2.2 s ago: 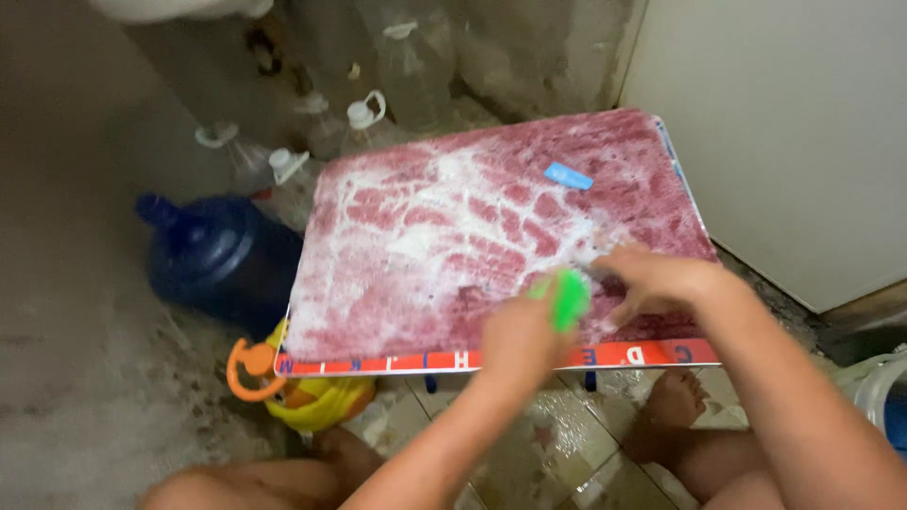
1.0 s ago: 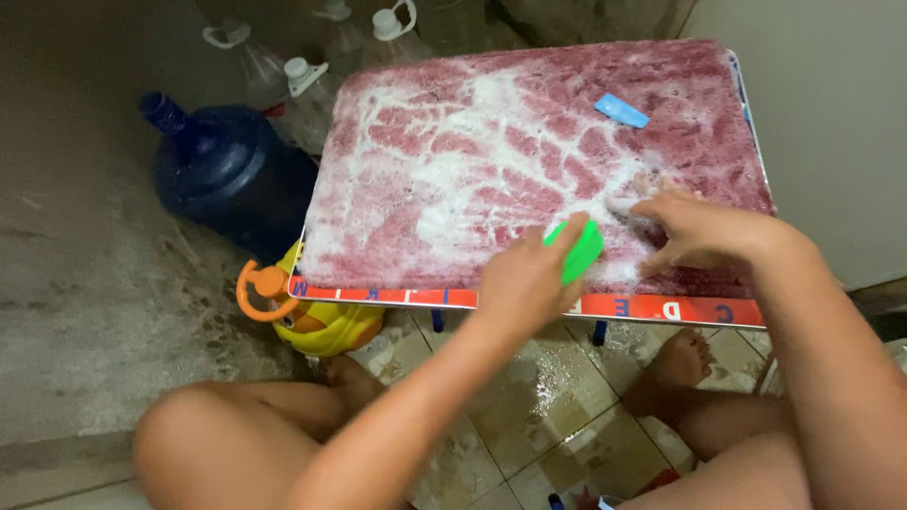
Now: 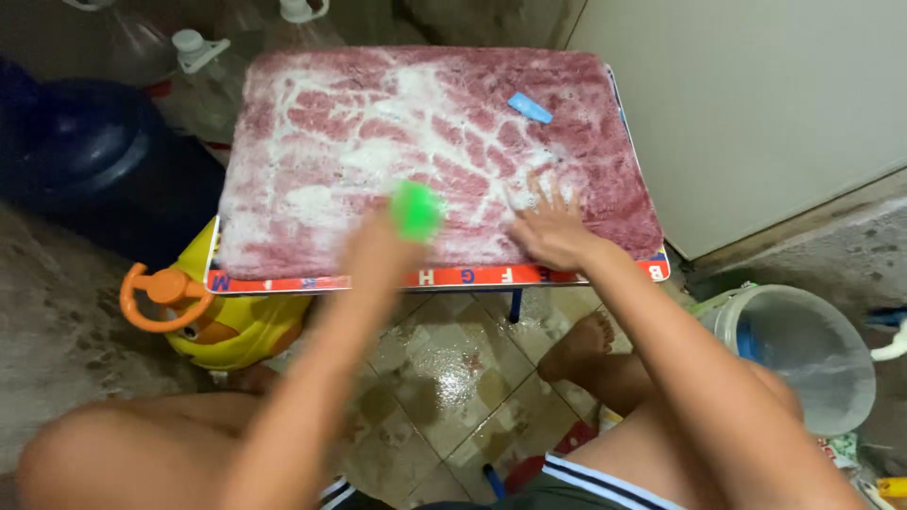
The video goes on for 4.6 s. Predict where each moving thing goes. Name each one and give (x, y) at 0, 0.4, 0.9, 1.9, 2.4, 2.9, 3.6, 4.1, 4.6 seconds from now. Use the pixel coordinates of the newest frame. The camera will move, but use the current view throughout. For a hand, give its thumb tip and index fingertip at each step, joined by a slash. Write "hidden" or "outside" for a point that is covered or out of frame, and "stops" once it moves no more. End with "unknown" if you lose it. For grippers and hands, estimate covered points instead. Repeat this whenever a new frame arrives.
green scrub brush: (412, 213) (353, 213) (479, 190) (580, 190) (613, 176) (549, 210) (560, 148) (521, 162) (488, 180)
left hand: (428, 228)/(400, 215) (387, 239)/(356, 197) (436, 165)/(437, 167) (423, 170)/(376, 133) stops
right hand: (507, 226)/(510, 191) (524, 204)/(505, 185) (469, 204)/(499, 187) (559, 214)/(574, 184) (588, 200)/(610, 172) (551, 232)/(567, 192) (549, 167)/(574, 140) (512, 181)/(528, 146) (493, 199)/(502, 157)

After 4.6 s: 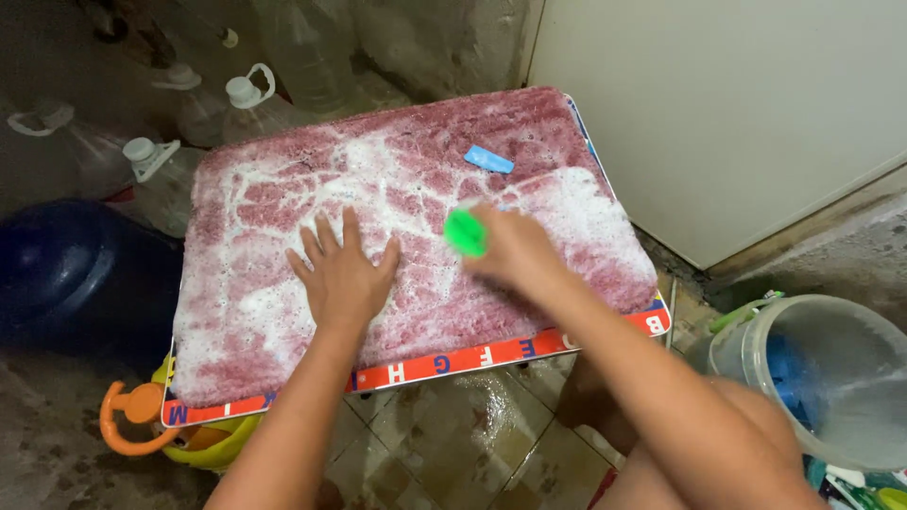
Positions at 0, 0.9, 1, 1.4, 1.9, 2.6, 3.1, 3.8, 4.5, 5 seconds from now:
green scrub brush: (468, 235) (488, 246) (506, 227) (484, 257) (578, 237) (513, 269) (507, 244) (478, 176) (479, 226) (501, 229)
small blue soap bar: (489, 160) (489, 160) (489, 160) (489, 160) (489, 160) (489, 160) (489, 160) (489, 160) (489, 160) (524, 129)
left hand: (397, 244)/(343, 208) (396, 244)/(342, 208) (396, 244)/(344, 208) (399, 245)/(347, 209) (399, 244)/(347, 209) (398, 243)/(346, 207) (400, 245)/(348, 209) (400, 243)/(349, 209) (389, 247)/(345, 210) (377, 229)/(333, 194)
right hand: (476, 255)/(480, 209) (503, 260)/(508, 217) (505, 252)/(519, 213) (495, 275)/(500, 236) (564, 267)/(584, 225) (517, 294)/(538, 246) (500, 271)/(511, 228) (450, 202)/(471, 151) (461, 245)/(458, 204) (534, 140)/(532, 127)

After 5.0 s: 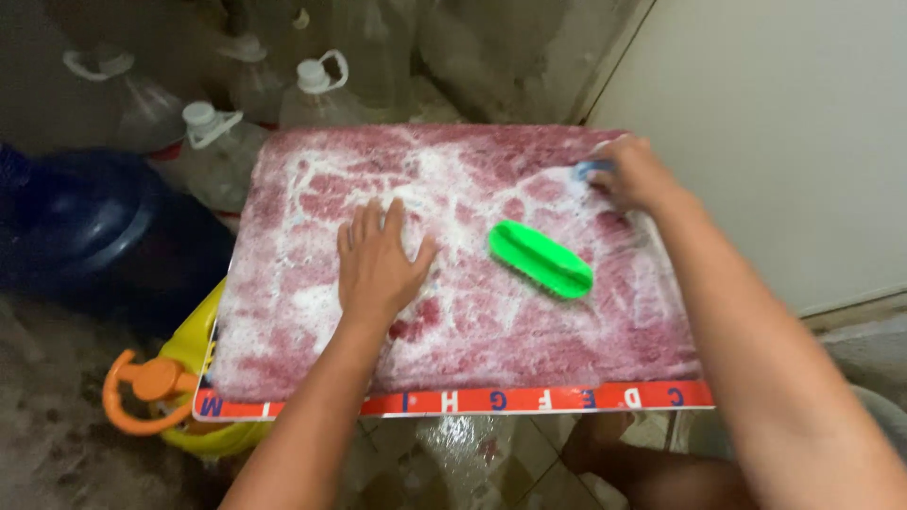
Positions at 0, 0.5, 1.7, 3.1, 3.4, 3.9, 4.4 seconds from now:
green scrub brush: (540, 259) (523, 257) (629, 144) (610, 230) (608, 230) (549, 244) (513, 235)
small blue soap bar: (592, 169) (406, 233) (403, 234) (403, 237) (410, 235) stops
left hand: (432, 240)/(392, 197) (394, 231)/(387, 203) (412, 227)/(374, 205) (419, 232)/(379, 204) (422, 227)/(382, 201) stops
right hand: (591, 180)/(590, 166) (476, 227)/(496, 208) (615, 161)/(650, 134) (607, 244)/(629, 229) (602, 250)/(625, 227) (570, 259)/(594, 232) (530, 258)/(541, 233)

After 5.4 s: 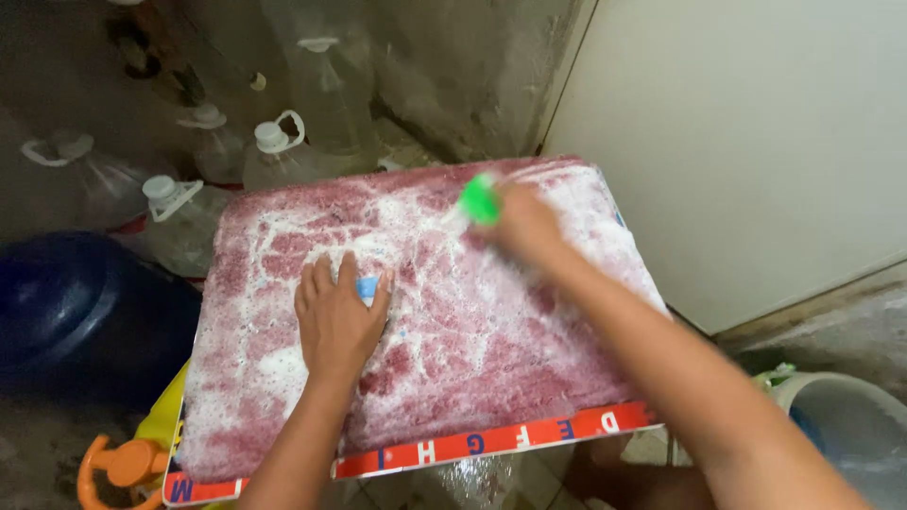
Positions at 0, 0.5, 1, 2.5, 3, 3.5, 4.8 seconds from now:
green scrub brush: (482, 204) (407, 186) (481, 160) (538, 255) (551, 241) (531, 246) (588, 299)
right hand: (480, 232)/(493, 199) (412, 211)/(426, 173) (476, 161)/(513, 146) (535, 280)/(543, 246) (547, 269)/(564, 238) (526, 280)/(539, 236) (587, 329)/(606, 302)

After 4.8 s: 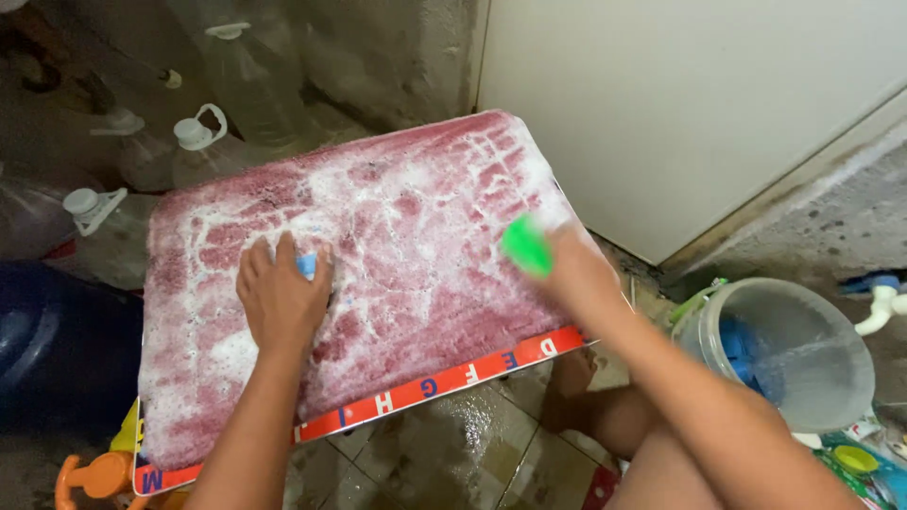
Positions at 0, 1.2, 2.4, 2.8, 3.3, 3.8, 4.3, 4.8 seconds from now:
green scrub brush: (529, 248) (502, 302) (575, 231) (436, 293) (382, 270) (385, 243) (326, 232) (243, 207)
small blue soap bar: (308, 264) (297, 278) stops
left hand: (327, 251)/(284, 234) (421, 317)/(405, 283) (422, 306)/(405, 284) (440, 323)/(398, 260) (428, 286)/(370, 263) (396, 275)/(367, 228) (350, 261)/(321, 224) (267, 217)/(235, 205)
right hand: (530, 276)/(546, 248) (505, 332)/(513, 302) (549, 251)/(580, 230) (431, 284)/(419, 272) (439, 288)/(417, 270) (435, 288)/(434, 234) stops

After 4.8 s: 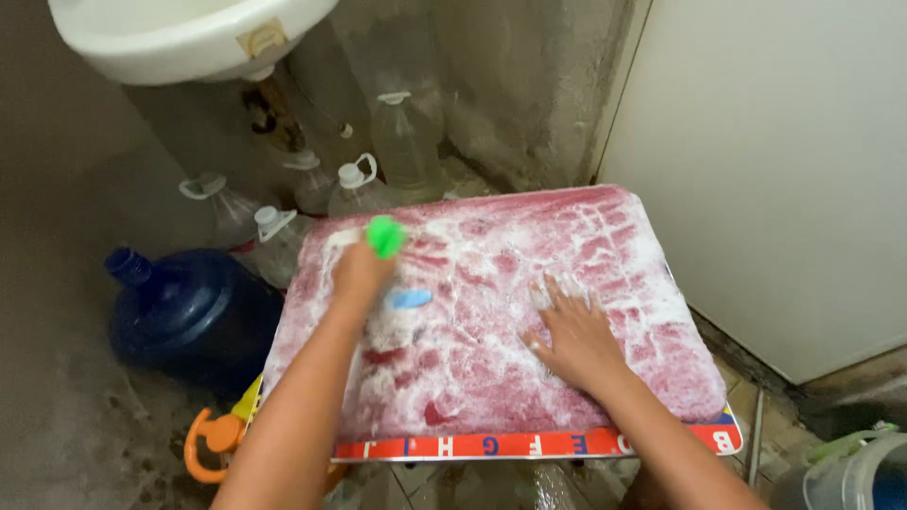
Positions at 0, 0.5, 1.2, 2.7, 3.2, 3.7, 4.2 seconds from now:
green scrub brush: (383, 238) (389, 233) (509, 248) (544, 194) (624, 209) (490, 197) (484, 295)
left hand: (399, 248)/(377, 236) (404, 242)/(382, 226) (507, 264)/(486, 240) (555, 211)/(539, 205) (614, 228)/(599, 210) (513, 221)/(503, 201) (490, 326)/(474, 303)
right hand: (525, 337)/(536, 287) (526, 337)/(538, 284) (544, 316)/(572, 277) (561, 305)/(607, 263) (561, 305)/(606, 259) (573, 297)/(609, 269) (551, 409)/(553, 343)

